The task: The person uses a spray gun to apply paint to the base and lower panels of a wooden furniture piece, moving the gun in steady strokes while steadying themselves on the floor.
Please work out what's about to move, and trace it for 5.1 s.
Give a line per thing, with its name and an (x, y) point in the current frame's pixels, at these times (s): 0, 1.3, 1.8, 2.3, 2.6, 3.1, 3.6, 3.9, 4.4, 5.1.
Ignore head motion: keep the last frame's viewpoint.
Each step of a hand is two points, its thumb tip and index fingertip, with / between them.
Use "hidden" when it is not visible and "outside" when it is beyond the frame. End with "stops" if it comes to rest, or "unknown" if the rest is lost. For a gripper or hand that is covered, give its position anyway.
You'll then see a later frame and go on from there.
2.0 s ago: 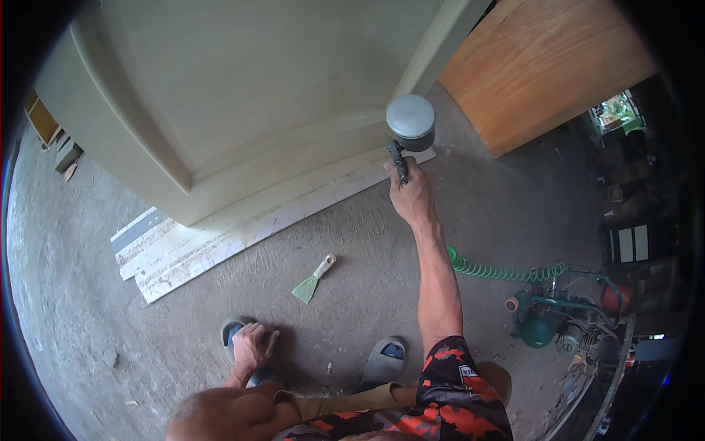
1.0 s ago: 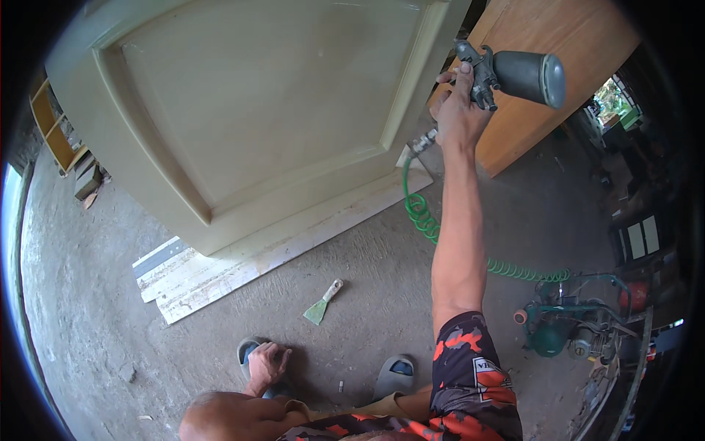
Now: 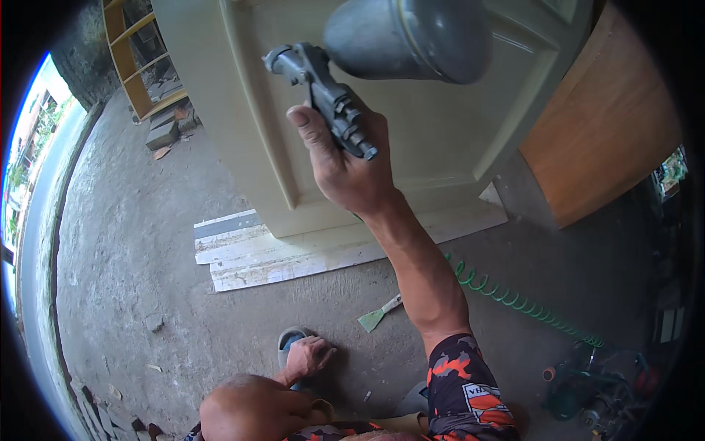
metal spray gun with paint cup: (352, 66) (584, 120) (560, 94) (386, 40) (355, 93) (355, 184) (353, 242) (353, 266) (365, 274) (363, 302)
left hand: (333, 351)/(324, 350) (329, 350)/(322, 349) (330, 350)/(324, 349) (331, 350)/(320, 350) (333, 351)/(322, 351) (332, 351)/(322, 351) (333, 350)/(323, 349) (334, 351)/(324, 351) (327, 351)/(320, 349) (313, 351)/(312, 346)
right hand: (288, 116)/(306, 119) (558, 105)/(545, 115) (522, 87)/(512, 103) (348, 80)/(359, 79) (334, 151)/(355, 146) (349, 228)/(360, 225) (353, 276)/(348, 264) (353, 301)/(345, 283) (359, 309)/(361, 295) (373, 329)/(374, 313)

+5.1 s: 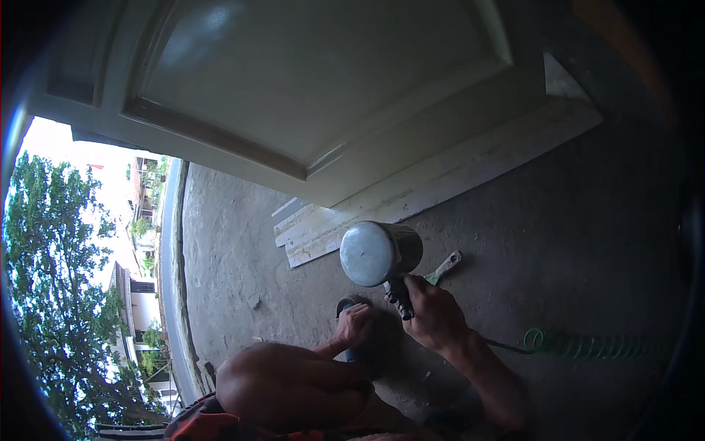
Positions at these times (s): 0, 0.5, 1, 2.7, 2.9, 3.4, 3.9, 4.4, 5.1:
metal spray gun with paint cup: (386, 269) (376, 270) (379, 263) (320, 269) (316, 269) (325, 262) (333, 266) (335, 257) (348, 235)
left hand: (374, 320)/(375, 314) (373, 325)/(371, 320) (377, 320)/(373, 317) (397, 340)/(398, 327) (403, 340)/(404, 319) (395, 337)/(395, 329) (389, 333)/(385, 331) (386, 333)/(386, 321) (383, 331)/(386, 325)
right hand: (401, 302)/(402, 282) (394, 314)/(400, 281) (395, 300)/(392, 276) (314, 294)/(314, 286) (310, 294)/(311, 287) (311, 291)/(315, 283) (320, 295)/(324, 278) (321, 281)/(326, 275) (329, 258)/(339, 258)

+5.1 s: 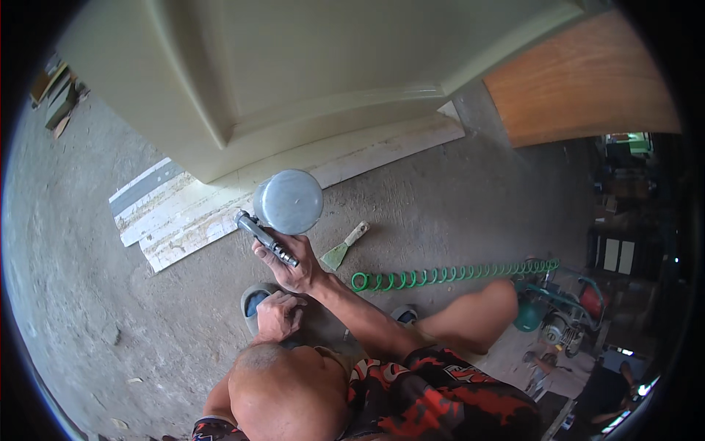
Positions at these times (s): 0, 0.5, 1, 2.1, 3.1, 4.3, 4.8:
metal spray gun with paint cup: (279, 218) (269, 233) (264, 230) (335, 166) (320, 173) (337, 172) (358, 174)
left hand: (299, 312)/(303, 305) (296, 311)/(297, 304) (297, 305)/(296, 300) (237, 275)/(244, 277) (285, 270)/(296, 257) (272, 247)/(276, 246) (278, 253)/(287, 249)
right hand: (260, 250)/(265, 246) (262, 264)/(266, 253) (270, 265)/(272, 252) (330, 215)/(332, 207) (315, 234)/(319, 228) (329, 229)/(327, 222) (340, 215)/(339, 215)

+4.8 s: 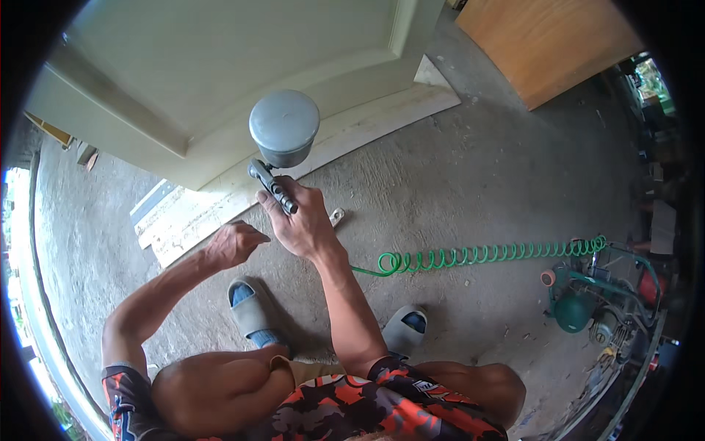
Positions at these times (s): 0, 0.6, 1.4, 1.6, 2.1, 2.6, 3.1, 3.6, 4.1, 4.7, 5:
metal spray gun with paint cup: (279, 152) (238, 168) (228, 172) (227, 171) (235, 169) (271, 153) (293, 146) (273, 153) (285, 147) (241, 159) (230, 161)
left hand: (256, 247)/(265, 243) (247, 248)/(251, 243) (258, 252)/(253, 253) (259, 249)/(257, 249) (257, 248)/(258, 248) (256, 251)/(258, 247) (255, 247)/(258, 244) (254, 222)/(258, 191) (256, 223)/(260, 217) (235, 247)/(235, 244) (227, 252)/(229, 248)
right hand: (262, 194)/(271, 195) (231, 212)/(244, 212) (220, 222)/(231, 223) (220, 220)/(231, 221) (222, 218)/(238, 219) (251, 198)/(260, 201) (265, 190)/(274, 194) (247, 201)/(258, 203) (263, 193)/(273, 194) (234, 212)/(247, 212) (227, 217)/(238, 214)

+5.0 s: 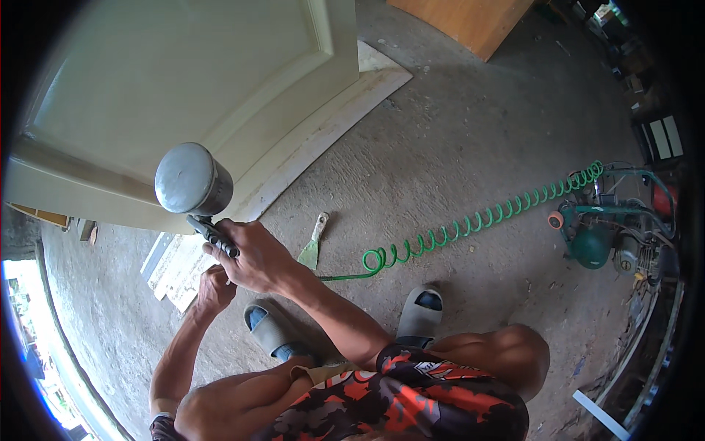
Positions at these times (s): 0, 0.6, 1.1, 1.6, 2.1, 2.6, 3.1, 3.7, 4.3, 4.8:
metal spray gun with paint cup: (199, 200) (196, 203) (197, 205) (199, 202) (199, 203) (200, 204) (200, 203) (195, 209) (218, 211) (254, 183)
left hand: (232, 281)/(233, 277) (232, 279)/(235, 273) (236, 276)/(238, 272) (234, 276)/(236, 272) (234, 272)/(237, 265) (238, 277)/(242, 269) (236, 279)/(240, 266) (236, 273)/(238, 261) (234, 270)/(228, 256) (223, 266)/(224, 256)
right hand: (208, 248)/(220, 243) (206, 251)/(218, 245) (206, 251)/(218, 245) (208, 250)/(219, 244) (207, 250)/(220, 243) (209, 248)/(222, 245) (207, 250)/(216, 242) (205, 254)/(214, 245) (207, 247)/(215, 234) (229, 204)/(241, 198)

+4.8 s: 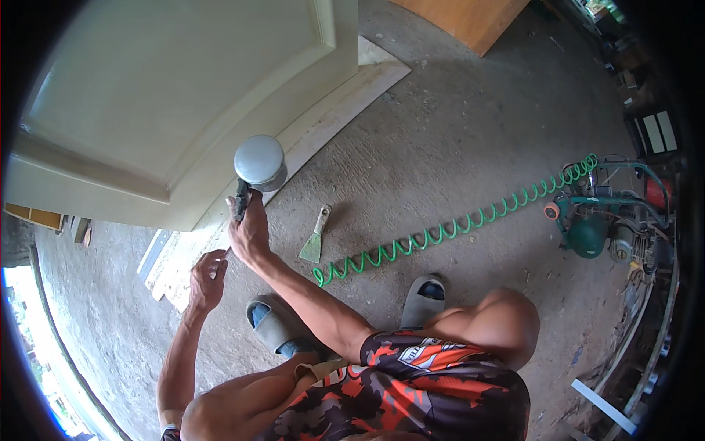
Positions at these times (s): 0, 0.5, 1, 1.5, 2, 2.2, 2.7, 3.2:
metal spray gun with paint cup: (254, 176) (271, 167) (268, 176) (235, 205) (215, 237) (212, 239) (204, 244) (268, 163)
left hand: (223, 263)/(223, 253) (226, 266)/(225, 256) (232, 264)/(232, 254) (231, 268)/(234, 265) (241, 287)/(236, 286) (240, 288)/(236, 286) (239, 290)/(234, 284) (235, 294)/(232, 290)
right hand: (229, 198)/(241, 192) (244, 195)/(254, 196) (245, 206)/(253, 206) (227, 238)/(234, 236) (214, 268)/(221, 263) (213, 270)/(220, 266) (211, 273)/(217, 267) (254, 194)/(264, 195)

